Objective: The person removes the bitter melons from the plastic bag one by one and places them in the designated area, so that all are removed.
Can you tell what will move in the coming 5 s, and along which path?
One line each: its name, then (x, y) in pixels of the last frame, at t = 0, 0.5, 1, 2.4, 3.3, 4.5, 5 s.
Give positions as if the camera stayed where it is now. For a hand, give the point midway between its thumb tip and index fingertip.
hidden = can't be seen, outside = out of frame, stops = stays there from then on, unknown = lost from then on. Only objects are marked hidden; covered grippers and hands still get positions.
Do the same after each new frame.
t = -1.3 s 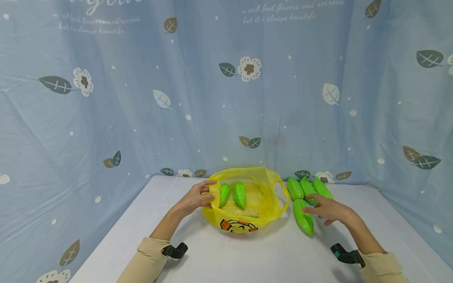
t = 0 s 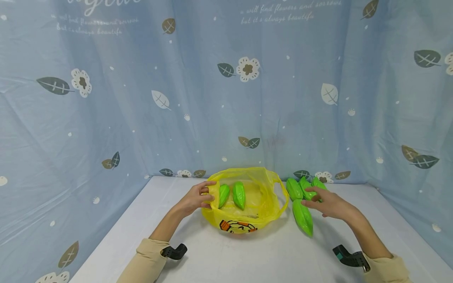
right hand: (303, 199) (296, 196) (287, 200) (260, 188) (248, 184) (240, 185) (239, 186)

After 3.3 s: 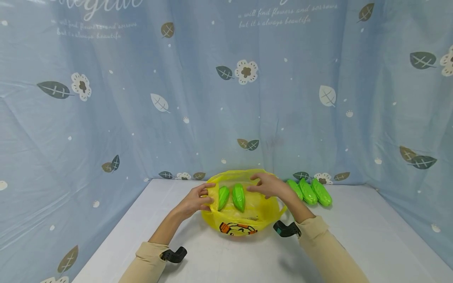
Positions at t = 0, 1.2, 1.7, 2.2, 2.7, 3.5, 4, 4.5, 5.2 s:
green bitter melon: (239, 197) (239, 197) (239, 197) (238, 197) (241, 197) (241, 197) (242, 196) (246, 194) (252, 193)
right hand: (247, 186) (239, 187) (239, 188) (237, 191) (238, 191) (238, 193) (239, 191) (243, 191) (250, 190)

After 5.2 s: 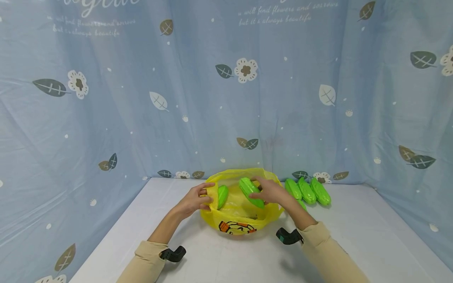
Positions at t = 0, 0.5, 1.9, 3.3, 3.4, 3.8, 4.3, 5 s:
green bitter melon: (251, 193) (260, 194) (293, 199) (311, 206) (312, 207) (315, 212) (317, 215) (317, 217)
right hand: (249, 190) (258, 191) (291, 196) (310, 201) (312, 201) (314, 206) (317, 209) (316, 210)

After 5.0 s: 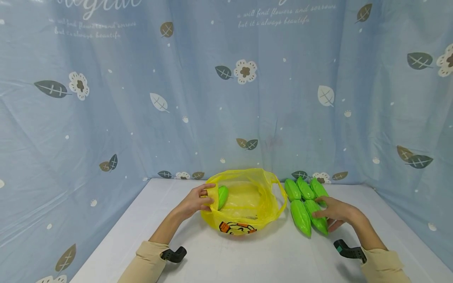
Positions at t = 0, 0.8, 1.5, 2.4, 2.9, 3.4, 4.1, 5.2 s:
right hand: (316, 210) (317, 209) (317, 200) (309, 195) (304, 196) (296, 197) (272, 191) (248, 190)

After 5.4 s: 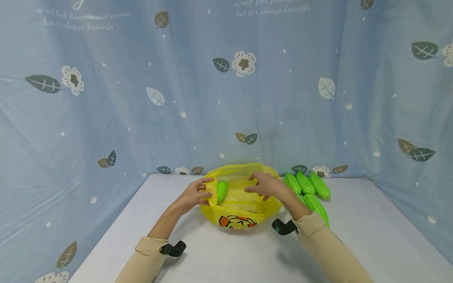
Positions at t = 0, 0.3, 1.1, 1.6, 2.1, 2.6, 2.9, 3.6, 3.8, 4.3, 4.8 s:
right hand: (245, 187) (240, 186) (231, 183) (227, 184) (224, 185) (221, 187) (218, 187) (217, 191) stops

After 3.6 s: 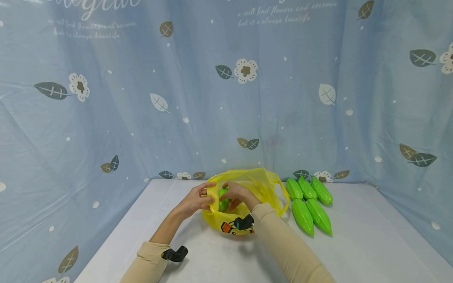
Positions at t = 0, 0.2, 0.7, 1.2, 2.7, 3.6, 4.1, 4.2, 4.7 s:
green bitter melon: (224, 199) (224, 199) (224, 200) (225, 201) (234, 199) (255, 190) (271, 194) (274, 194) (291, 198)
right hand: (220, 195) (220, 195) (221, 196) (221, 196) (229, 192) (251, 183) (268, 187) (271, 188) (287, 192)

